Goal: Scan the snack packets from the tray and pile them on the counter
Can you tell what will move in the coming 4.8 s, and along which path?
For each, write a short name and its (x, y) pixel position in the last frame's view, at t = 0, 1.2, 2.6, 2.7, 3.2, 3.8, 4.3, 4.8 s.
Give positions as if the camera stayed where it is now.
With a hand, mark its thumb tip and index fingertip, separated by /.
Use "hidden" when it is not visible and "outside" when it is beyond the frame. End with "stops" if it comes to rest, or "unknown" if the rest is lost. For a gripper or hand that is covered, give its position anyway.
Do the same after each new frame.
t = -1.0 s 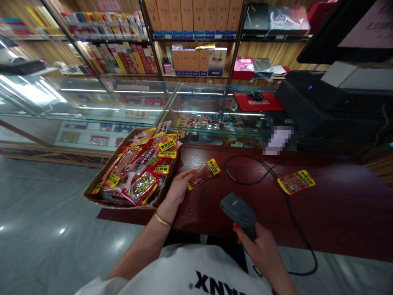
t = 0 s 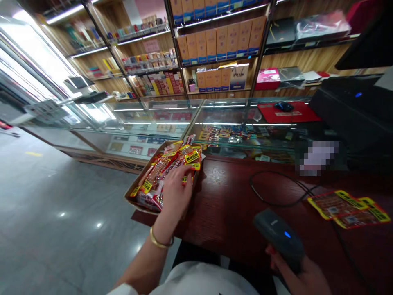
handheld barcode scanner: (280, 238) (286, 241) (265, 244) (266, 243) (267, 242) (295, 255) (267, 235) (275, 240)
narrow clear snack packet: hidden (233, 198) (226, 193) (226, 192) (232, 193) (301, 203) stops
small red snack packet: (171, 194) (171, 194) (171, 194) (171, 194) (171, 194) (171, 194) (171, 192) (189, 183)
left hand: (190, 176)/(193, 168) (221, 204)/(228, 199) (220, 196)/(225, 192) (221, 196)/(226, 192) (223, 197)/(228, 192) (272, 198)/(277, 189) (173, 195)/(170, 182) (190, 176)/(188, 174)
right hand: (271, 253)/(270, 254) (277, 254)/(275, 256) (262, 259)/(262, 262) (264, 257)/(263, 260) (264, 257)/(262, 257) (285, 268)/(283, 274) (260, 249)/(261, 253) (266, 254)/(267, 259)

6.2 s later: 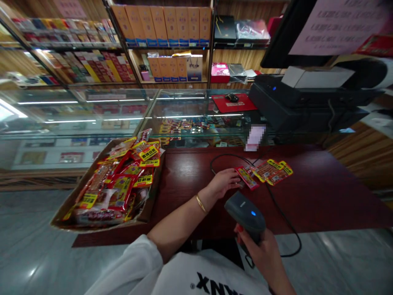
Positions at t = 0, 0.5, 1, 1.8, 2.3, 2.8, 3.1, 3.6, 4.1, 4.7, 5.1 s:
handheld barcode scanner: (246, 216) (233, 210) (228, 211) (230, 210) (224, 212) (223, 213) (225, 213) (228, 215) (230, 214) (229, 213) (232, 215)
small red snack packet with pale back: hidden hidden (123, 192) (177, 182) (176, 183) (175, 183) (179, 181) (186, 181) (192, 183) (187, 179) (184, 177)
left hand: (241, 175)/(240, 172) (125, 188)/(120, 178) (124, 203)/(112, 186) (172, 184)/(173, 184) (178, 183)/(181, 180) (177, 181)/(180, 177) (181, 181)/(184, 178) (188, 180)/(192, 177) (194, 182)/(197, 179) (190, 179)/(191, 178) (187, 178)/(188, 177)
right hand: (239, 229)/(238, 236) (225, 222)/(226, 226) (222, 226)/(223, 228) (224, 224)/(224, 227) (220, 225)/(224, 233) (219, 225)/(222, 234) (221, 225)/(224, 233) (226, 227)/(228, 234) (227, 225)/(227, 230) (227, 225)/(227, 231) (230, 228)/(231, 234)

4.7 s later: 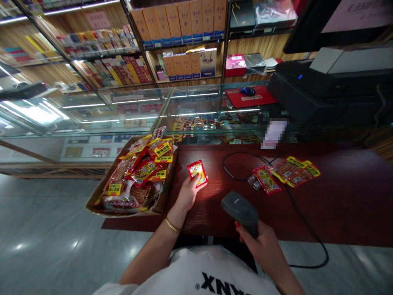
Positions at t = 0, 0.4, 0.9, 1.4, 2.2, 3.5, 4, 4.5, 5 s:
handheld barcode scanner: (241, 211) (244, 213) (234, 205) (225, 198) (219, 193) (283, 215) (298, 227) (258, 210) (228, 202)
narrow clear snack packet: (254, 181) (254, 181) (254, 181) (254, 181) (254, 181) hidden (284, 168) (289, 171) (289, 171)
small red snack packet with pale back: (198, 175) (195, 172) (196, 173) (198, 174) (195, 173) (265, 169) (299, 166) (311, 188) (311, 188)
left hand: (201, 174)/(202, 174) (197, 174)/(199, 172) (199, 174)/(200, 172) (201, 174)/(203, 173) (199, 175)/(201, 174) (262, 184)/(264, 174) (285, 173)/(282, 174) (213, 179)/(216, 172) (146, 182)/(142, 170)
right hand: (238, 223)/(238, 229) (241, 227)/(243, 233) (231, 215)/(231, 219) (223, 208)/(222, 209) (218, 203)/(218, 203) (275, 219)/(268, 226) (290, 233)/(279, 239) (249, 219)/(247, 220) (222, 211)/(217, 203)

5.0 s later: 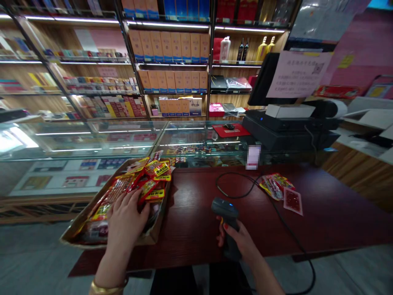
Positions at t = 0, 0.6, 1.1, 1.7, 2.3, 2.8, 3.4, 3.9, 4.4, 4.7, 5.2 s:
handheld barcode scanner: (227, 217) (227, 217) (234, 213) (232, 215) (230, 218) (233, 218) (258, 220) (256, 225) stops
small red snack packet: (146, 190) (165, 198) (208, 190) (204, 184) (203, 187) (203, 187) (267, 184) (274, 187) stops
clear packet with dark red snack: hidden hidden hidden hidden hidden hidden hidden hidden (111, 221) (196, 206) (206, 197)
left hand: (144, 202)/(139, 190) (162, 202)/(166, 189) (204, 184)/(206, 184) (204, 186)/(203, 185) (204, 191)/(205, 187) (204, 190)/(205, 187) (261, 182)/(263, 184) (151, 204)/(153, 197) (123, 208)/(125, 205) (185, 186)/(187, 184) (205, 191)/(200, 182)
right hand: (223, 225)/(216, 221) (225, 226)/(219, 223) (228, 220)/(224, 218) (226, 221)/(221, 218) (226, 228)/(228, 237) (228, 227)/(232, 235) (252, 227)/(246, 223) (249, 232)/(245, 227) (250, 232)/(246, 228) (249, 231)/(244, 226) (245, 229)/(243, 224)

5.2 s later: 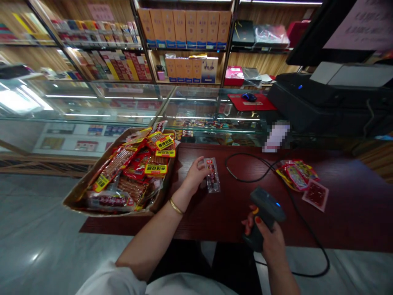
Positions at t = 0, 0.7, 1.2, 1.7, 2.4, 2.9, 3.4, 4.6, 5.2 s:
handheld barcode scanner: (265, 211) (237, 214) (234, 215) (260, 216) (267, 222) (264, 219) (261, 219) (250, 213) (268, 212)
clear packet with dark red snack: (212, 175) (210, 177) (209, 177) (226, 174) (302, 178) stops
yellow-edged orange snack packet: hidden hidden hidden hidden hidden (120, 159) (167, 163) (218, 171) (223, 174)
left hand: (213, 170)/(207, 159) (213, 178)/(215, 169) (213, 178)/(215, 169) (234, 172)/(232, 164) (242, 171)/(249, 160) (115, 177)/(108, 162) (156, 169)/(156, 157) (217, 176)/(219, 170) (224, 179)/(220, 168)
right hand: (254, 215)/(251, 208) (234, 227)/(232, 222) (232, 229)/(231, 227) (254, 223)/(243, 217) (258, 232)/(250, 228) (254, 226)/(251, 226) (255, 227)/(247, 223) (243, 220)/(241, 226) (257, 217)/(252, 214)

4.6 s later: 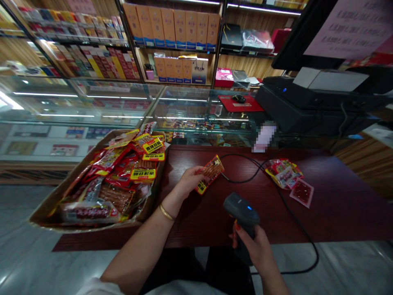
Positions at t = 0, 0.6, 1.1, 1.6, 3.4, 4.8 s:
handheld barcode scanner: (242, 216) (259, 213) (246, 208) (246, 210) (276, 223) (259, 213)
yellow-edged orange snack packet: (209, 174) (214, 177) (213, 180) (212, 179) (303, 177) (291, 181)
left hand: (209, 180)/(211, 173) (216, 182)/(212, 171) (213, 188)/(217, 175) (212, 187)/(217, 174) (280, 171)/(282, 160) (194, 176)/(201, 170)
right hand: (236, 224)/(233, 229) (249, 220)/(245, 217) (237, 217)/(239, 224) (240, 220)/(240, 226) (269, 231)/(258, 225) (249, 218)/(245, 213)

